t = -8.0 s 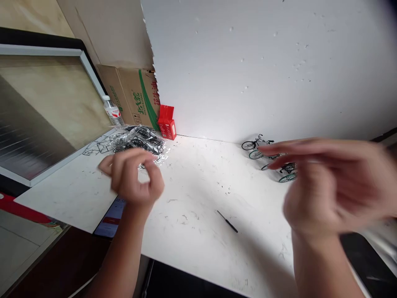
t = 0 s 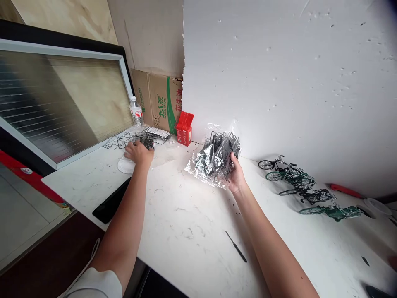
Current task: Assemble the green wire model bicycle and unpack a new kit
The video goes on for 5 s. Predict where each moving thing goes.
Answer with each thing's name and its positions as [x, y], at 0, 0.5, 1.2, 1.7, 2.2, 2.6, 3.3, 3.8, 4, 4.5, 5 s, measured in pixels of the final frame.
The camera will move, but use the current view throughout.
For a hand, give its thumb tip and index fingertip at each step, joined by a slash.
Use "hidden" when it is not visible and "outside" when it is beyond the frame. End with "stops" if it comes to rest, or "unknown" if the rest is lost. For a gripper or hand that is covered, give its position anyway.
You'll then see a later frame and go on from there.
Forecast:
clear bag of black model parts: [228, 155] [229, 153] [236, 151] [242, 151] [248, 157] [249, 159] [224, 159] [218, 158] [220, 157] stops
clear bag of black model parts: [217, 151] [219, 150] [227, 145] [232, 145] [237, 153] [238, 155] hidden hidden hidden hidden hidden
clear bag of green model parts: [205, 160] [207, 158] [214, 155] [219, 154] [226, 153] [226, 155] hidden hidden hidden hidden hidden
clear bag of black model parts: [144, 142] [143, 145] [190, 135] [204, 141] [214, 149] [212, 152] hidden hidden hidden hidden hidden
left hand: [152, 149]/[142, 142] [153, 150]/[137, 143] [186, 144]/[177, 131] [197, 149]/[194, 136] [190, 141]/[203, 141] [205, 151]/[207, 148] [201, 153]/[205, 158] [207, 158]/[210, 158] [206, 155]/[211, 156] [201, 151]/[206, 150] [203, 154]/[205, 154]
right hand: [230, 150]/[220, 153] [232, 150]/[223, 153] [239, 152]/[228, 151] [242, 153]/[232, 152] [253, 152]/[234, 149] [255, 152]/[238, 153] [226, 157]/[223, 159] [220, 159]/[218, 157] [219, 156]/[218, 154] [223, 152]/[219, 151] [229, 148]/[220, 149]

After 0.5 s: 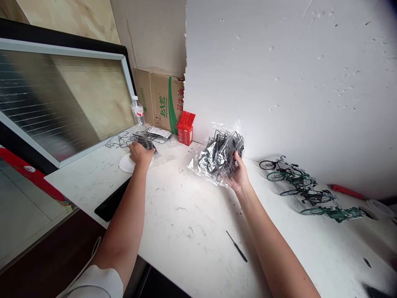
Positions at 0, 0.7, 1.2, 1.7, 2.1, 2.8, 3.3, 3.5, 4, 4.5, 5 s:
clear bag of black model parts: [231, 153] [238, 151] [243, 151] [250, 158] [250, 159] [226, 159] [220, 158] [222, 157] [221, 156] [223, 156] [234, 152]
clear bag of black model parts: [221, 150] [228, 145] [233, 145] [239, 153] [240, 155] hidden hidden hidden hidden hidden [206, 150]
clear bag of green model parts: [209, 157] [215, 155] [221, 154] [227, 153] [228, 155] hidden hidden hidden hidden hidden hidden
clear bag of black model parts: [145, 144] [192, 135] [206, 141] [216, 148] [214, 151] hidden hidden hidden hidden hidden hidden
left hand: [154, 150]/[139, 142] [187, 143]/[179, 130] [198, 149]/[196, 136] [192, 141]/[205, 140] [207, 151]/[209, 147] [203, 153]/[207, 157] [208, 158]/[211, 158] [208, 155]/[212, 156] [203, 151]/[207, 150] [205, 154]/[207, 154] [203, 152]/[205, 151]
right hand: [234, 150]/[225, 153] [241, 152]/[229, 151] [243, 153]/[234, 152] [255, 152]/[236, 149] [257, 153]/[239, 153] [228, 157]/[225, 159] [221, 159]/[219, 157] [221, 156]/[220, 154] [225, 152]/[220, 151] [230, 148]/[222, 149] [238, 146]/[233, 146]

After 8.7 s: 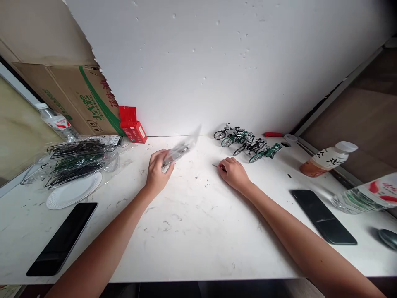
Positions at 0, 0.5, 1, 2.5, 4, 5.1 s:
clear bag of black model parts: [179, 152] [190, 167] [191, 170] [193, 189] [194, 200] [192, 209]
left hand: [173, 163]/[169, 152] [177, 170]/[188, 166] [178, 166]/[173, 151] [184, 178]/[184, 181] [187, 168]/[188, 163] [214, 166]/[216, 161]
right hand: [221, 166]/[220, 167] [219, 167]/[214, 180] [217, 171]/[210, 176] [224, 160]/[221, 162] [219, 166]/[215, 170] [218, 167]/[223, 167]

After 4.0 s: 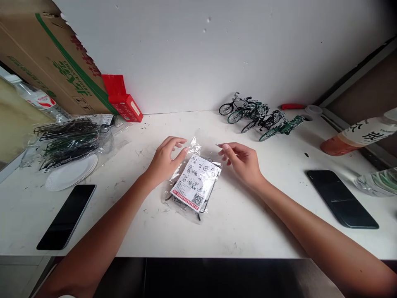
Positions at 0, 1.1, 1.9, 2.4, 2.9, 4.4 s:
clear bag of black model parts: [195, 183] [192, 191] [195, 190] [195, 196] [196, 196] [196, 184]
left hand: [186, 148]/[187, 142] [218, 146]/[220, 140] [217, 145]/[221, 149] [219, 147]/[221, 155] [224, 146]/[224, 152] [202, 141]/[204, 131]
right hand: [224, 145]/[219, 150] [222, 146]/[229, 147] [223, 147]/[224, 147] [227, 153]/[227, 156] [230, 151]/[226, 154] [230, 141]/[228, 142]

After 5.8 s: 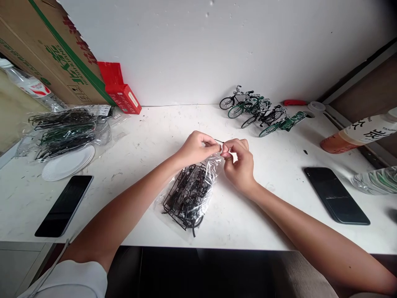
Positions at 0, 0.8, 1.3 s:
clear bag of black model parts: [189, 195] [174, 155] [193, 172]
left hand: [221, 147]/[220, 151] [168, 106]/[167, 111] [206, 118]/[204, 122]
right hand: [224, 153]/[223, 157] [206, 178]/[209, 179] [214, 152]/[206, 151]

